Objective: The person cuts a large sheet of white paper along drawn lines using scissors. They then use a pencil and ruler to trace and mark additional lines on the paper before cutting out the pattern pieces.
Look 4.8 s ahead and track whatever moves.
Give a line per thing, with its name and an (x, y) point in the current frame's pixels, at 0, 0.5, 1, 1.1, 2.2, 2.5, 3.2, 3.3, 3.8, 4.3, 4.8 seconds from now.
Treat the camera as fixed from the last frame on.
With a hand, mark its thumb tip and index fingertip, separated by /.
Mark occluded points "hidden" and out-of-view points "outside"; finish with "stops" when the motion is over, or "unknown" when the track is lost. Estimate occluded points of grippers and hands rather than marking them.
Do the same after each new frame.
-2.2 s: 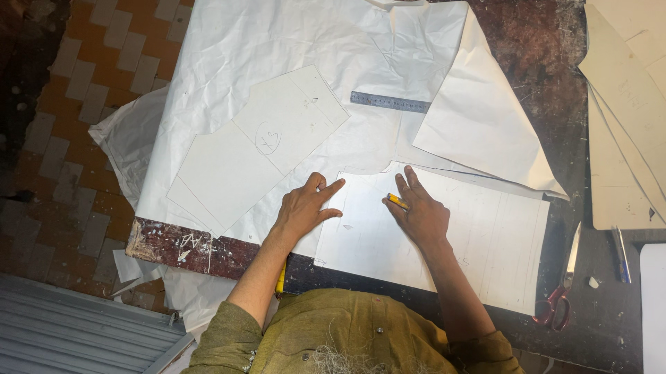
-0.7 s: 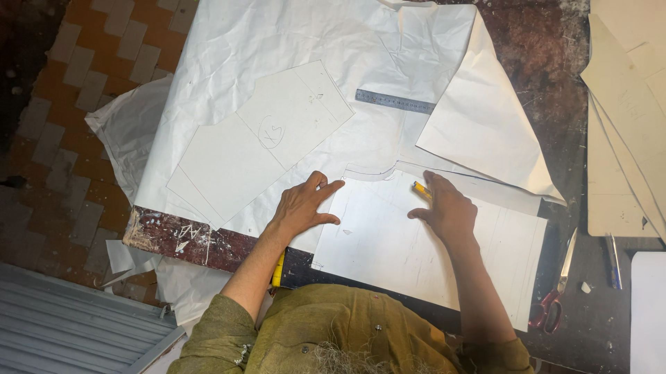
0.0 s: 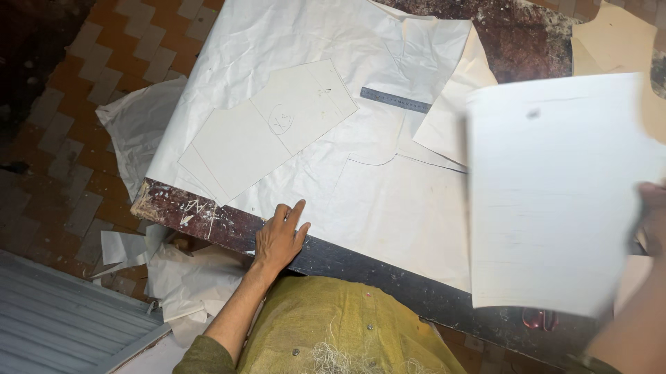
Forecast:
white card pattern template: (554, 192) (581, 198) (605, 202) stops
taped pair of yellow pencils: (489, 205) (565, 236) (649, 269) (649, 269) (427, 223) (400, 208) (405, 185) (404, 185) (394, 183) (410, 182) (409, 179)
left hand: (308, 225)/(301, 202) (305, 225)/(300, 204) (305, 224)/(301, 203) (305, 223)/(301, 204) (299, 147)/(293, 152) (316, 166)/(312, 154) (316, 169)/(312, 156) (315, 170)/(311, 156) (315, 170)/(311, 158) (315, 167)/(313, 154) (325, 207)/(315, 191)

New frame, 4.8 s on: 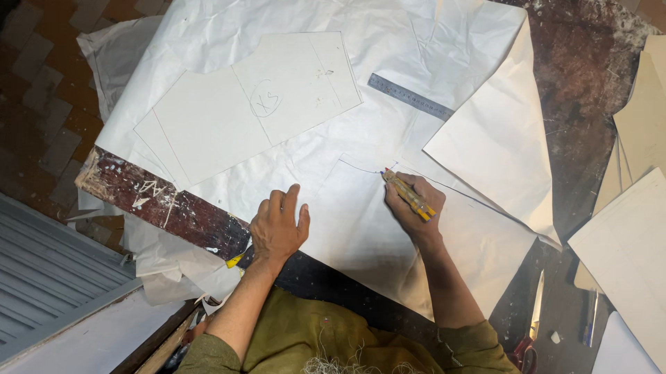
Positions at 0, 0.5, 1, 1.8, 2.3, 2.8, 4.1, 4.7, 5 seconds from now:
taped pair of yellow pencils: (408, 195) (402, 196) (405, 194) (412, 188) (411, 191) (410, 192) (392, 199) (400, 202) (570, 237)
right hand: (389, 183)/(400, 177) (385, 187)/(392, 179) (388, 185)/(394, 180) (396, 177)/(406, 167) (396, 180)/(402, 173) (393, 183)/(399, 175) (377, 189)/(387, 180) (390, 186)/(397, 181) (532, 228)/(520, 233)

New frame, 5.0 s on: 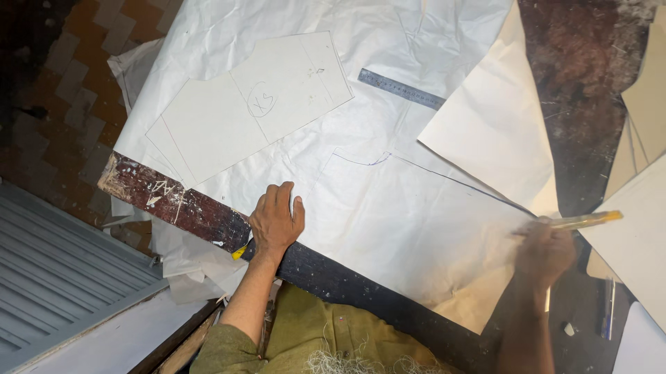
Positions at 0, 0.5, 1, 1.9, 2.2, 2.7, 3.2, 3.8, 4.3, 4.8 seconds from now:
taped pair of yellow pencils: (578, 221) (604, 275) stops
red-handled scissors: (547, 301) (547, 334) (480, 352) (269, 269) (270, 265) (273, 256) (270, 240) (275, 212) (278, 199) (250, 195)
large white paper sheet: (333, 102) (333, 102) (333, 102) (333, 102) (333, 102) (333, 102) (333, 102) (333, 102) (333, 102) (300, 78)
left hand: (297, 197)/(289, 183) (252, 199)/(258, 183) (239, 195)/(250, 169) (252, 191)/(257, 172) (252, 191)/(257, 171) (253, 191)/(257, 171) (254, 190)/(257, 171) (255, 190)/(256, 170) (256, 206)/(258, 176) (253, 189)/(254, 185)
right hand: (537, 215)/(525, 221) (508, 346)/(539, 335) (438, 345)/(437, 343) (259, 290)/(255, 305) (263, 285)/(260, 305) (269, 274)/(264, 292) (273, 256)/(268, 281) (286, 228)/(280, 251) (297, 208)/(293, 235) (279, 211)/(268, 224)

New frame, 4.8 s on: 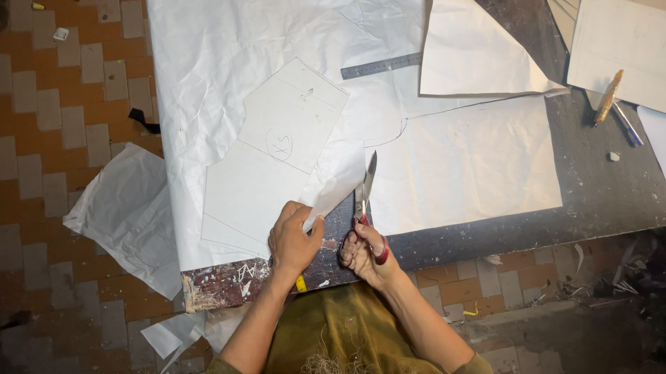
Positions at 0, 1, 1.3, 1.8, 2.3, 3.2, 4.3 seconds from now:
red-handled scissors: (364, 205) (355, 144) (361, 142) (361, 141) (363, 142) (492, 201) (565, 219)
large white paper sheet: (307, 104) (316, 77) (317, 77) (317, 78) (316, 78) (316, 100) (316, 100)
white paper bodice piece: hidden hidden hidden hidden hidden (461, 170) (483, 187)
left hand: (321, 220)/(317, 217) (297, 193)/(295, 205) (294, 195)/(298, 199) (292, 197)/(296, 196) (286, 197)/(290, 199) (356, 205)/(355, 203) (489, 242)/(494, 228)
right hand: (358, 220)/(356, 236) (354, 139)/(319, 142) (358, 136)/(326, 141) (357, 138)/(328, 148) (361, 144)/(334, 155) (463, 227)/(487, 232) (542, 246)/(547, 247)

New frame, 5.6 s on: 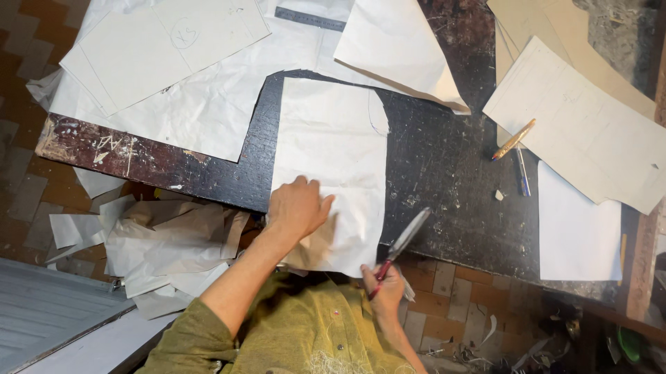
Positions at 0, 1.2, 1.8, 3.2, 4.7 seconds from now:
red-handled scissors: (394, 252) (437, 213) (433, 214) (433, 215) (418, 221)
white paper bodice piece: (331, 171) (348, 183) stops
left hand: (332, 200)/(314, 192) (355, 204)/(356, 179) (356, 204)/(358, 178) (337, 234)/(369, 224) (356, 241)/(361, 238)
right hand: (360, 259)/(370, 269) (445, 230)/(458, 245) (442, 232)/(454, 248) (440, 235)/(458, 248) (417, 239)/(426, 259)

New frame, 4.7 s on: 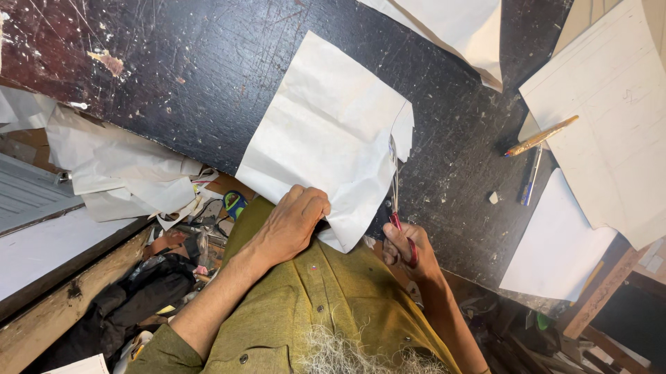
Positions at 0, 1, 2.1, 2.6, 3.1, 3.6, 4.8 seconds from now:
red-handled scissors: (395, 203) (389, 236) hidden (404, 181) (513, 206) outside hidden
large white paper sheet: (458, 29) (458, 29) (458, 29) (458, 29) (458, 29) (458, 29) outside
white paper bodice piece: (328, 140) (330, 148) (322, 155) (313, 152) (457, 206) (611, 237) hidden
left hand: (317, 213)/(323, 213) (326, 220)/(326, 219) (325, 222)/(326, 220) (327, 214)/(326, 211) (353, 210)/(357, 203) (311, 203)/(312, 198) outside
right hand: (388, 224)/(392, 246) (375, 221)/(365, 238) (347, 223)/(350, 215) (363, 210)/(367, 207) (464, 222)/(478, 233) (624, 249)/(654, 272) outside

